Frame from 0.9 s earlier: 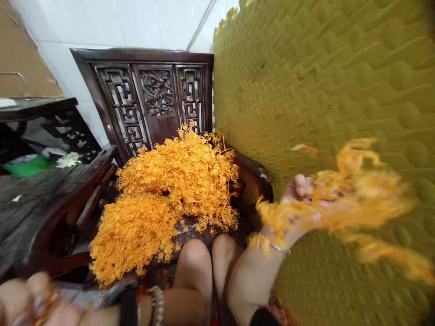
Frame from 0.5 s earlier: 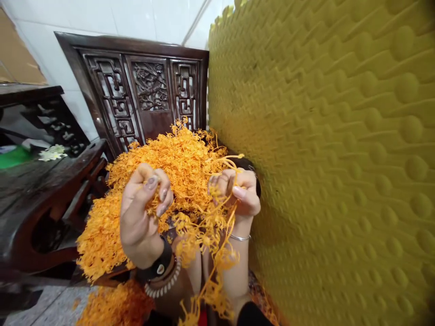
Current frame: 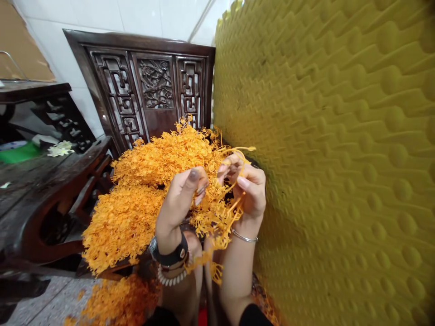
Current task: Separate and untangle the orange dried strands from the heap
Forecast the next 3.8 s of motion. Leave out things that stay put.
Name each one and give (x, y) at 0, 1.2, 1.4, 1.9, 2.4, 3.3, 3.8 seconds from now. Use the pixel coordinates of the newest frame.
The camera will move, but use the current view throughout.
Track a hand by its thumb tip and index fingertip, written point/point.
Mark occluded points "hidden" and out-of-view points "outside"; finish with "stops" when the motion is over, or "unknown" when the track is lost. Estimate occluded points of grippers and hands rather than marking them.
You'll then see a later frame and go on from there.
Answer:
orange branching flower strand: (221, 210) (264, 205) (265, 210) (243, 193) (223, 178) (209, 201) (233, 167)
left hand: (197, 171)/(201, 195) (197, 168)/(222, 182) (186, 153)/(187, 175) (117, 161)/(149, 193) (205, 160)/(205, 180) (219, 188)/(210, 205) (234, 184)/(230, 197)
right hand: (235, 178)/(233, 192) (278, 162)/(271, 178) (281, 156)/(273, 177) (275, 160)/(258, 173) (228, 182)/(230, 200) (209, 181)/(210, 185) (236, 165)/(232, 166)

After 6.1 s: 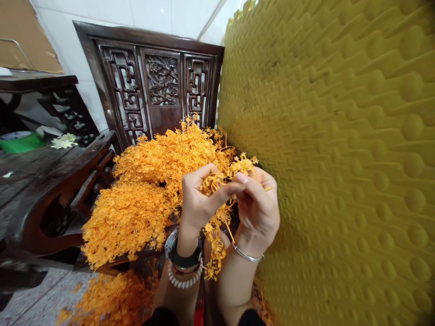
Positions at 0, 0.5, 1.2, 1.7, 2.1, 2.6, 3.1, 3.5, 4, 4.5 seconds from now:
orange branching flower strand: (231, 181) (235, 182) (220, 202) (212, 202) (223, 193) (213, 180) (226, 183) (252, 181) (278, 182) hidden
left hand: (234, 183)/(221, 190) (190, 156)/(197, 188) (232, 188)/(214, 199) (184, 169)/(191, 201) (143, 153)/(157, 184) (108, 187)/(112, 184) (123, 199)/(112, 184) (115, 190)/(121, 180) (250, 182)/(249, 186) (211, 131)/(227, 134)
right hand: (239, 174)/(258, 195) (249, 169)/(251, 188) (215, 202)/(242, 205) (232, 202)/(241, 206) (240, 181)/(248, 192) (245, 147)/(226, 182) (256, 147)/(241, 173) (284, 157)/(271, 166) (348, 180)/(340, 181) (315, 171)/(290, 163)

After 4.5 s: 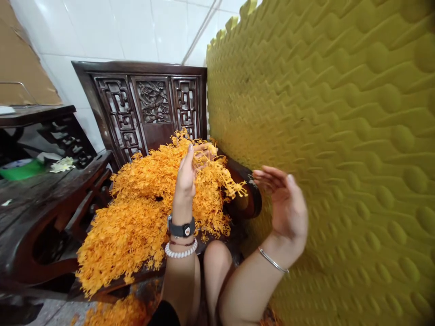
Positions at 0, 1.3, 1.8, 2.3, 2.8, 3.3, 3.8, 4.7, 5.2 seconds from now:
orange branching flower strand: (217, 174) (188, 174) (182, 170) (168, 167) (209, 161) (228, 163) (214, 163) (219, 177) (212, 169)
left hand: (193, 145)/(208, 145) (187, 158)/(197, 167) (163, 164)/(161, 144) (137, 164)/(148, 137) (180, 160)/(192, 152) (196, 167)/(203, 172) (205, 169)/(202, 187) (161, 173)/(174, 182) (172, 172)/(183, 182)
right hand: (290, 174)/(267, 168) (222, 161)/(215, 169) (188, 208)/(187, 226) (177, 176)/(174, 191) (189, 164)/(187, 160) (218, 172)/(227, 177) (210, 171)/(217, 178) (223, 186)/(230, 205) (197, 187)/(204, 185)

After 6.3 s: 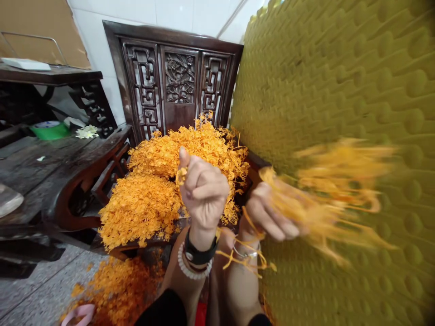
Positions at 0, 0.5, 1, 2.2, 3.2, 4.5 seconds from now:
orange branching flower strand: (266, 193) (297, 196) (261, 175) (249, 180) (277, 213) (255, 181)
left hand: (174, 160)/(193, 185) (202, 143)/(203, 160) (248, 162)/(247, 169) (251, 169)/(243, 173) (253, 182)/(252, 210) (227, 150)/(236, 157)

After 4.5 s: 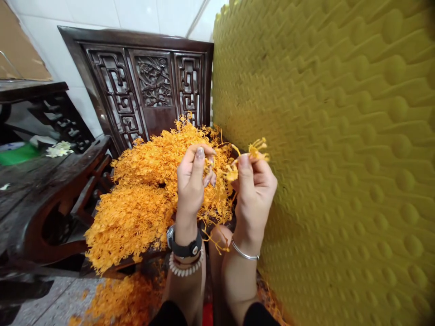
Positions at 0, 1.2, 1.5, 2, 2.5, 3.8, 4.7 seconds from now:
orange branching flower strand: (232, 177) (245, 201) (229, 202) (228, 206) (237, 191) (278, 231) (281, 232)
left hand: (201, 150)/(212, 156) (179, 150)/(193, 150) (211, 160)/(222, 170) (205, 150)/(207, 178) (181, 148)/(188, 164) (228, 163)/(228, 184) (256, 177)/(253, 190)
right hand: (242, 158)/(239, 172) (256, 189)/(264, 209) (233, 185)/(248, 206) (235, 181)/(248, 201) (282, 150)/(261, 170) (320, 176)/(338, 184) (313, 165)/(306, 186)

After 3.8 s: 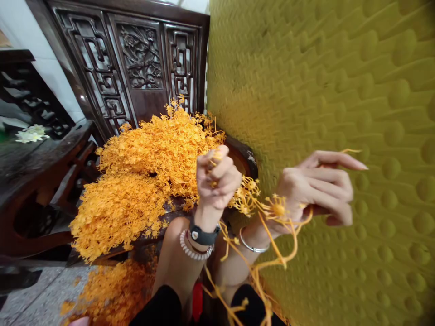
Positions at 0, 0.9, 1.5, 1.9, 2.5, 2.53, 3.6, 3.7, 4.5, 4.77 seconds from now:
orange branching flower strand: (268, 217) (272, 219) (269, 216) (257, 170) hidden hidden hidden hidden hidden hidden
long-stemmed orange flower strand: hidden hidden hidden hidden (188, 151) (188, 151) (198, 154) (198, 159) (248, 169) (268, 168)
left hand: (221, 148)/(221, 171) (250, 164)/(246, 177) (275, 199)/(255, 199) (217, 143)/(216, 161) unknown
right hand: (313, 164)/(332, 171) (308, 152)/(299, 174) (307, 148)/(273, 160) (323, 149)/(291, 139) (200, 197)/(189, 197) (200, 191)/(192, 197) (205, 151)/(213, 167) (202, 155)/(208, 172) (228, 179)/(231, 188) (264, 175)/(255, 188)

